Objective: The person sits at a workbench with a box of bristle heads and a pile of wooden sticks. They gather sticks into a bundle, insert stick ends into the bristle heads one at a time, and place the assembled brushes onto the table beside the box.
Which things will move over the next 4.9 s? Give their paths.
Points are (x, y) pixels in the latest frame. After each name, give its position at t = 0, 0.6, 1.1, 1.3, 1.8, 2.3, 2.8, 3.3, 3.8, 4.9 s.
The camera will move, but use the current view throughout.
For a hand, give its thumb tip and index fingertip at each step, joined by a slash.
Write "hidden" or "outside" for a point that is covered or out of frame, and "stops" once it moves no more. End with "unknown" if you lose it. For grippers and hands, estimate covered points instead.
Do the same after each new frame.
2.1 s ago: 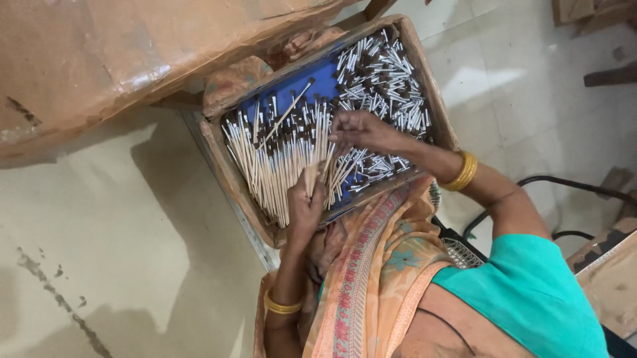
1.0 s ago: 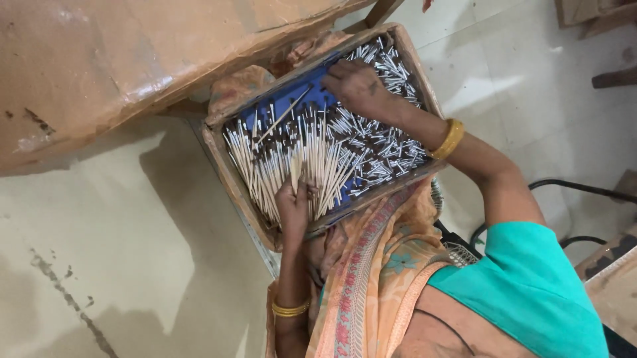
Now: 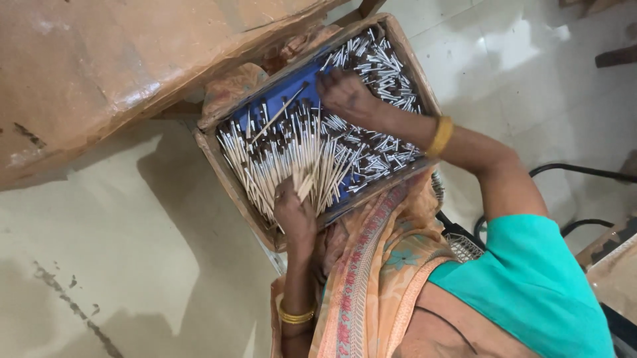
small handful of wooden sticks: (305, 187) (299, 167) (320, 166) (298, 181) (299, 164) (303, 170) (300, 186) (302, 168) (312, 172) (293, 178)
left hand: (296, 185)/(295, 177) (317, 172)/(322, 160) (318, 174)/(317, 160) (303, 189)/(306, 177) (316, 173)/(320, 166) (323, 171)/(325, 161) (306, 195)/(310, 191) (317, 178)/(321, 166) (325, 178)/(327, 167) (302, 185)/(305, 175)
right hand: (334, 87)/(322, 73) (334, 117)/(331, 119) (328, 128)/(328, 134) (336, 100)/(326, 76) (331, 117)/(329, 118) (333, 132)/(333, 134) (335, 99)/(320, 85) (333, 125)/(330, 125) (335, 137)/(335, 140) (361, 87)/(351, 87)

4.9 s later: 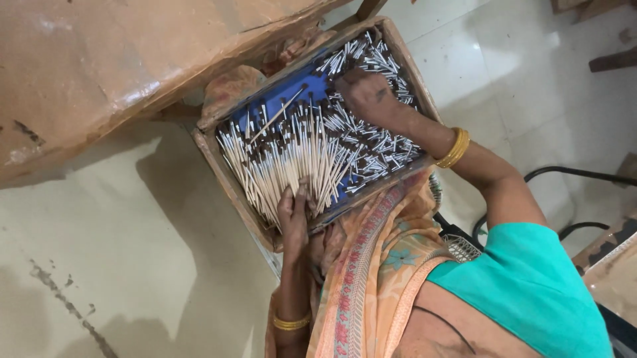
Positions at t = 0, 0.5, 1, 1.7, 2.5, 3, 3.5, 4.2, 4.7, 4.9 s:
small handful of wooden sticks: (294, 181) (296, 178) (311, 176) (301, 180) (298, 178) (310, 174) (308, 173) (323, 159) hidden hidden
left hand: (303, 187)/(306, 178) (316, 178)/(322, 166) (326, 176)/(330, 166) (308, 184)/(301, 168) (318, 176)/(321, 171) (313, 180)/(317, 171) (312, 178)/(306, 162) (323, 169)/(323, 159) (239, 213)/(240, 205) (249, 184)/(230, 173)
right hand: (358, 89)/(349, 90) (331, 123)/(330, 122) (336, 134)/(337, 135) (328, 99)/(331, 94) (331, 129)/(329, 132) (327, 140)/(325, 146) (342, 78)/(337, 75) (326, 138)/(327, 138) (286, 93)/(262, 94) (289, 140)/(269, 137)

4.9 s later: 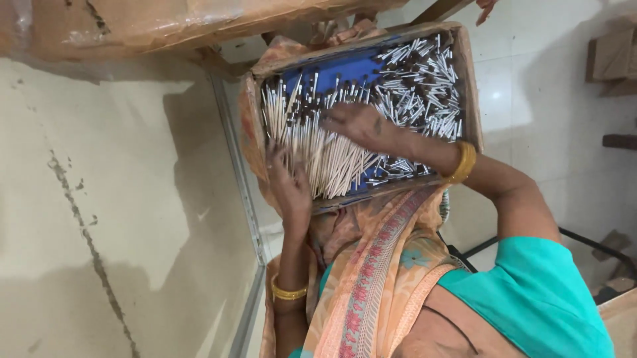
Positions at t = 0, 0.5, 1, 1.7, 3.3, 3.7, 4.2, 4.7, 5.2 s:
large bundle of assembled brushes: (301, 145) (314, 133) (313, 130) (323, 130) outside outside outside outside outside
left hand: (295, 157)/(279, 141) (351, 157)/(287, 119) (329, 146)/(280, 119) (335, 142)/(301, 114) outside outside outside outside outside
right hand: (341, 126)/(323, 118) (369, 185)/(360, 162) (363, 165)/(369, 171) (328, 142)/(334, 130) unknown

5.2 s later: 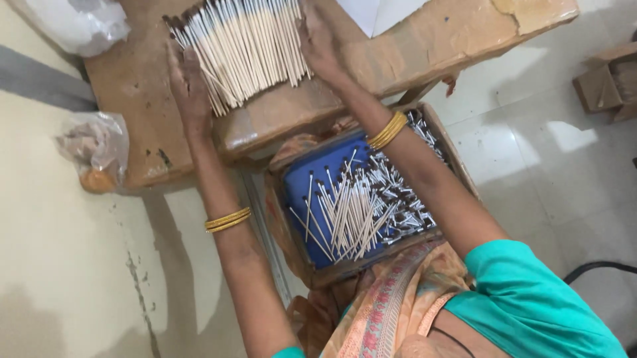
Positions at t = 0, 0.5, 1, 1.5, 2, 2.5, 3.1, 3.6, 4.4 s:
large bundle of assembled brushes: (247, 50) (241, 63) stops
small bundle of assembled brushes: (350, 211) (350, 211) (334, 208) (333, 207) (327, 201) (353, 204) (353, 211) (363, 221) (353, 211)
left hand: (190, 54)/(167, 37) (223, 122)/(202, 107) (348, 213)/(297, 198) (351, 225)/(309, 199) (334, 220)/(310, 194) (358, 215)/(354, 193) (369, 211)/(366, 205) (370, 211)/(368, 204) (356, 212)/(355, 206)
right hand: (297, 23)/(298, 0) (325, 97)/(322, 89) (348, 173)/(329, 182) (365, 206)/(351, 192) (366, 181)/(361, 178) (354, 146)/(343, 143) (338, 197)/(337, 191) (332, 181)/(331, 190) (364, 221)/(359, 216)

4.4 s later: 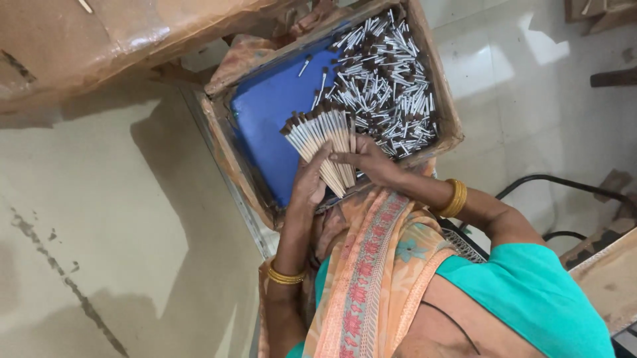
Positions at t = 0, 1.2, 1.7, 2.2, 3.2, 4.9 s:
small bundle of assembled brushes: (323, 147) (354, 120) outside outside outside outside
left hand: (326, 147)/(325, 140) (368, 148)/(353, 124) (530, 340)/(555, 318) (523, 248)/(531, 216) outside outside
right hand: (335, 157)/(330, 152) (365, 144)/(352, 128) outside unknown

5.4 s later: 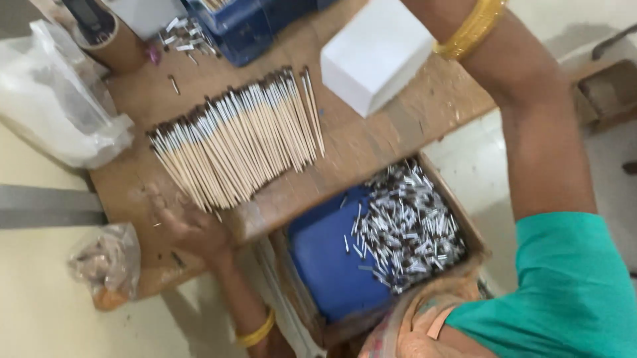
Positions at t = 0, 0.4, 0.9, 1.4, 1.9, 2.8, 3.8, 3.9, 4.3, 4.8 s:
thick bundle of bare wooden sticks: hidden (373, 105) (387, 174) (465, 333) (348, 313) (372, 303) (336, 289) (336, 290) (346, 295) (346, 292)
left hand: (206, 192)/(180, 182) (399, 151)/(345, 119) (406, 200)/(366, 179) (469, 347)/(468, 315) (372, 319)/(358, 289) (392, 318)/(383, 289) (349, 288)/(341, 270) (349, 288)/(341, 272) (361, 295)/(350, 277) (361, 292)/(352, 278)
right hand: (324, 23)/(315, 21) (357, 131)/(364, 91) (394, 203)/(398, 158) (442, 315)/(443, 313) (380, 292)/(369, 291) (373, 270)/(354, 255) outside outside (372, 277)/(367, 268) (378, 286)/(374, 279)

